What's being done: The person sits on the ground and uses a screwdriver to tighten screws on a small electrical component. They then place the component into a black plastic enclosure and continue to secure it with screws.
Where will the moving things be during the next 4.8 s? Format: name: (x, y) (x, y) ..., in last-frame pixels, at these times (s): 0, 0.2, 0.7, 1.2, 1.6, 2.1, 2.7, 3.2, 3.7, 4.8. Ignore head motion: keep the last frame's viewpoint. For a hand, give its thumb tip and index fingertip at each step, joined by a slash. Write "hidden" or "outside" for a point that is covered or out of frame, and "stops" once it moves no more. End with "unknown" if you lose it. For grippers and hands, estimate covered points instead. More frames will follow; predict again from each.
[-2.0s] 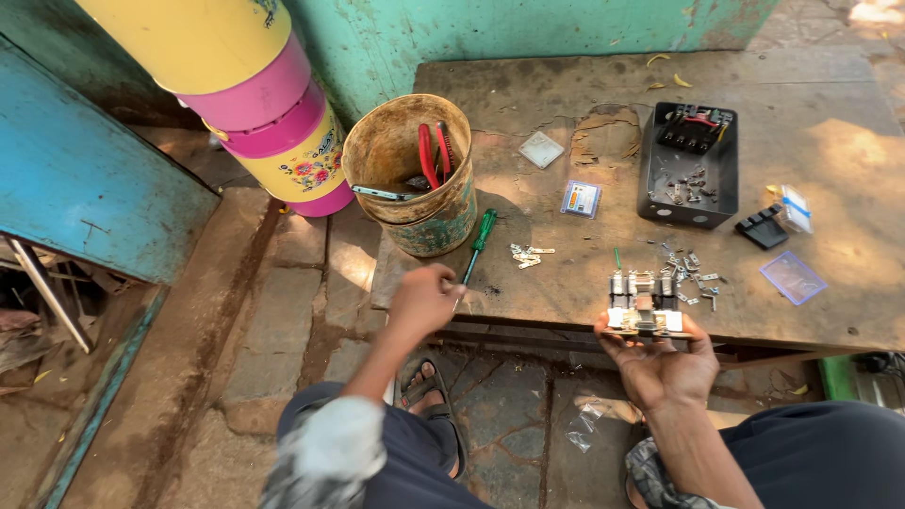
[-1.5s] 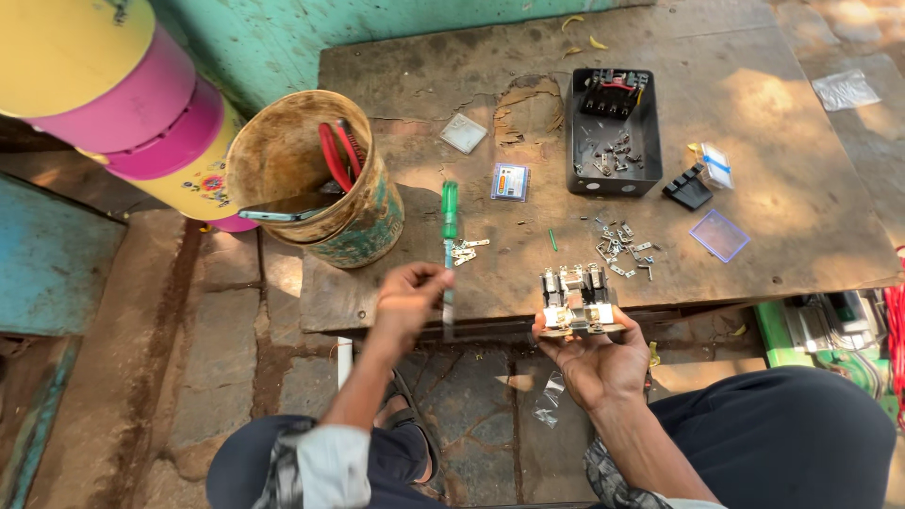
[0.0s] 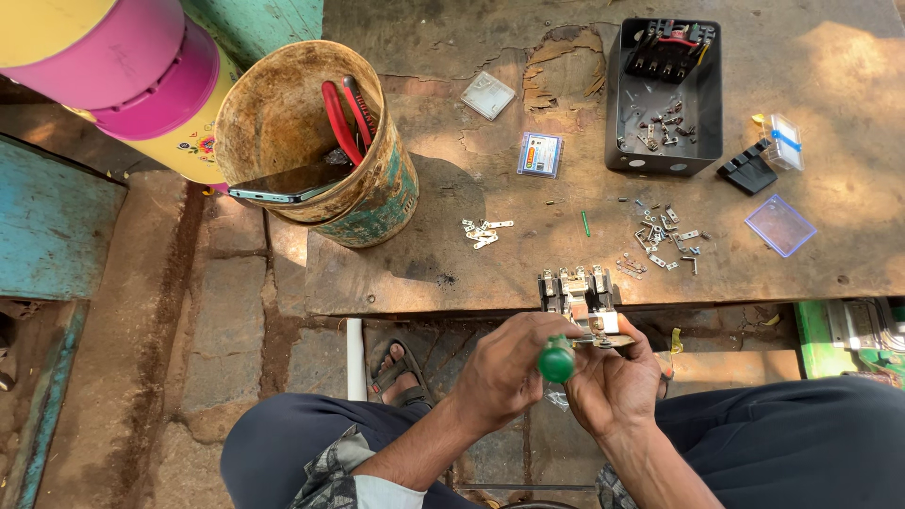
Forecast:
green-handled screwdriver: (560, 356) (564, 343) (568, 359) (548, 329) (554, 320) (556, 307) (541, 317) (559, 316) (561, 322) (519, 297)
left hand: (554, 357)/(575, 325) (556, 353)/(579, 316) (554, 351)/(583, 321) (557, 341)/(572, 313) (558, 339)/(568, 316) (562, 330)/(560, 314) (572, 330)/(573, 296) (573, 325)/(582, 313) (573, 328)/(578, 306) (561, 308)/(558, 279)

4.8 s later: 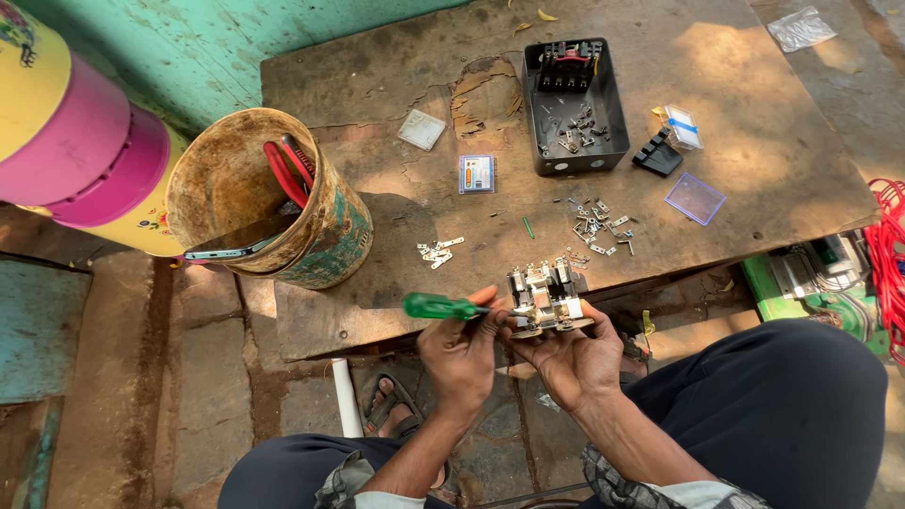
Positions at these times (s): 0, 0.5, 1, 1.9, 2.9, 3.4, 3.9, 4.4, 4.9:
green-handled screwdriver: (464, 310) (502, 314) (491, 325) (506, 328) (528, 342) (519, 317) (505, 357) (509, 332) (516, 335)
left hand: (503, 313)/(496, 287) (518, 325)/(518, 306) (521, 327)/(519, 308) (520, 330)/(521, 312) (534, 345)/(529, 314) (528, 329)/(529, 310) (531, 341)/(531, 324) (525, 334)/(528, 323) (522, 331)/(526, 319)
right hand: (582, 307)/(542, 302) (581, 303)/(538, 301) (581, 308)/(540, 305) (581, 302)/(539, 299) (585, 306)/(558, 303) (579, 307)/(554, 306) (582, 302)/(564, 312) (580, 312)/(552, 311) (583, 310)/(549, 306)

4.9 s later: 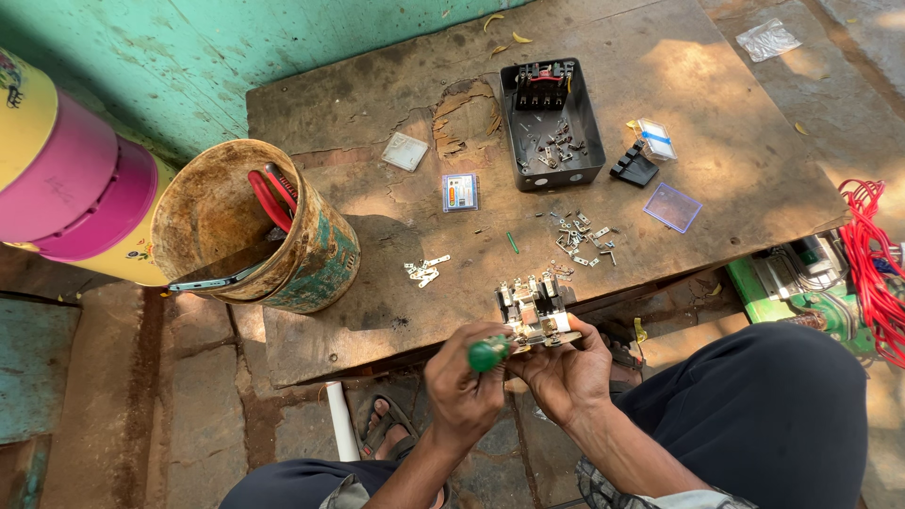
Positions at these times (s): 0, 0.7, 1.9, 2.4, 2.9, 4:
green-handled screwdriver: (499, 349) (496, 369) (503, 372) (500, 360) (520, 335) (507, 436)
black and metal electrical contactor: (536, 312) (526, 313) (524, 313) (518, 317) (521, 320) (542, 306)
left hand: (505, 345)/(509, 333) (526, 361)/(508, 346) (521, 364)/(516, 346) (526, 357)/(518, 334) (518, 348)/(515, 333) (491, 350)/(500, 346)
right hand: (567, 319)/(534, 317) (563, 319)/(536, 321) (560, 316)/(523, 319) (558, 318)/(528, 320) (559, 332)/(540, 329) (583, 310)/(541, 305)

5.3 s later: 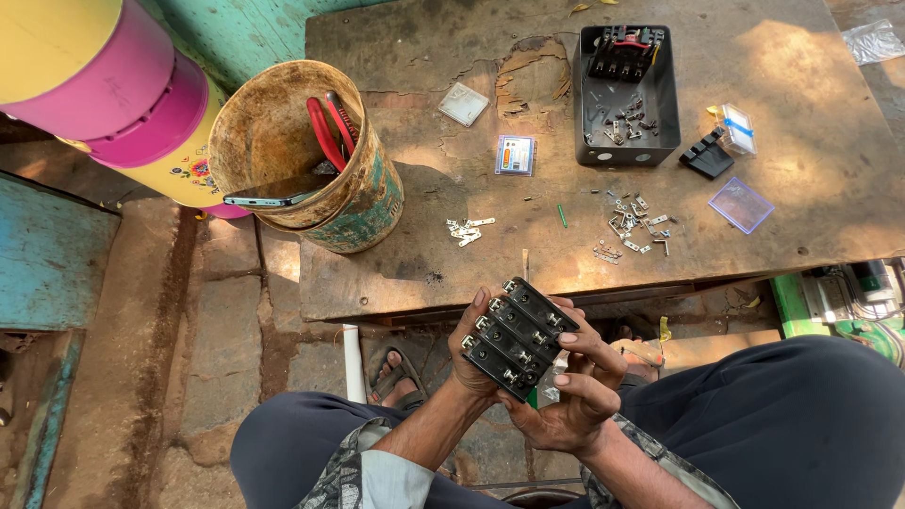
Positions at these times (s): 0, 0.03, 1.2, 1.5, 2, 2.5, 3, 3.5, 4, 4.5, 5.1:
green-handled screwdriver: (532, 393) (532, 393) (465, 329) (490, 246) (492, 238) (491, 238) stops
black and metal electrical contactor: (519, 338) (519, 338) (534, 257) (539, 254) (533, 248) (530, 248) (530, 250) (530, 249) (530, 251) (530, 254) (525, 249)
left hand: (475, 294)/(555, 298) (475, 293)/(557, 298) (505, 259)/(493, 224) (530, 299)/(503, 229) stops
right hand: (499, 392)/(563, 375) (499, 393)/(566, 373) (551, 290)/(551, 214) (550, 283)/(543, 215) (535, 282)/(533, 210) (531, 281)/(529, 217) (536, 286)/(532, 222) (538, 289)/(528, 208) (535, 286)/(532, 219) (534, 288)/(532, 222) (533, 289)/(521, 207)

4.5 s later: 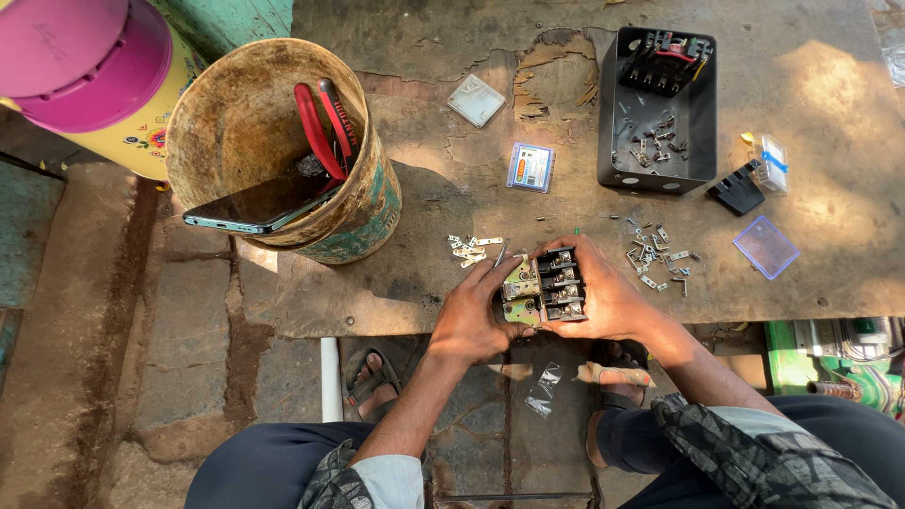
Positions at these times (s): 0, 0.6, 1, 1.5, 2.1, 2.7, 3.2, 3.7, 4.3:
green-handled screwdriver: (498, 262) (492, 260) (488, 290) (508, 343) (639, 287) (611, 276) stops
black and metal electrical contactor: (544, 290) (540, 285) (542, 268) (552, 268) (543, 254) (541, 268) (538, 275) (534, 278) (532, 281)
left hand: (534, 342)/(515, 255) (536, 337)/(513, 252) (537, 346)/(508, 287) (512, 316)/(499, 272) (499, 282)/(496, 213) (509, 282)/(508, 235) (503, 282)/(507, 245) (502, 283)/(503, 263) (518, 312)/(503, 254)
right hand: (543, 328)/(550, 252) (543, 329)/(541, 235) (576, 275)/(540, 215) (522, 381)/(524, 359) (585, 306)/(597, 297) (532, 321)/(584, 274) (543, 307)/(583, 287) (545, 311)/(583, 294) (546, 314)/(579, 296)

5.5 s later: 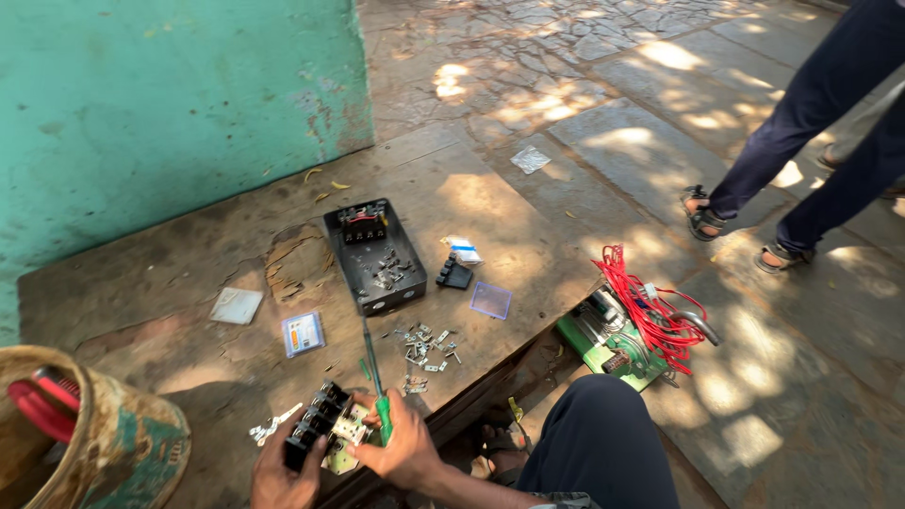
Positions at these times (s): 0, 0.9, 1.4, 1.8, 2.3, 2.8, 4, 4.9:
green-handled screwdriver: (379, 392) (389, 392) (382, 395) (379, 395) (380, 394) (379, 392) (414, 470) (406, 465)
black and metal electrical contactor: (328, 428) (339, 412) (335, 416) (335, 415) (336, 416) (335, 415) (329, 416) (326, 417)
left hand: (321, 440)/(301, 408) (327, 423)/(313, 391) (321, 431)/(311, 394) (321, 429)/(309, 394) (321, 428)/(310, 393) (327, 437)/(310, 393) (320, 440)/(302, 399) (320, 440)/(303, 398)
right hand: (351, 449)/(377, 410) (353, 446)/(379, 396) (348, 454)/(372, 394) (346, 454)/(370, 395) (346, 454)/(370, 394) (347, 452)/(370, 394) (419, 492)/(424, 466) (407, 484)/(410, 460)

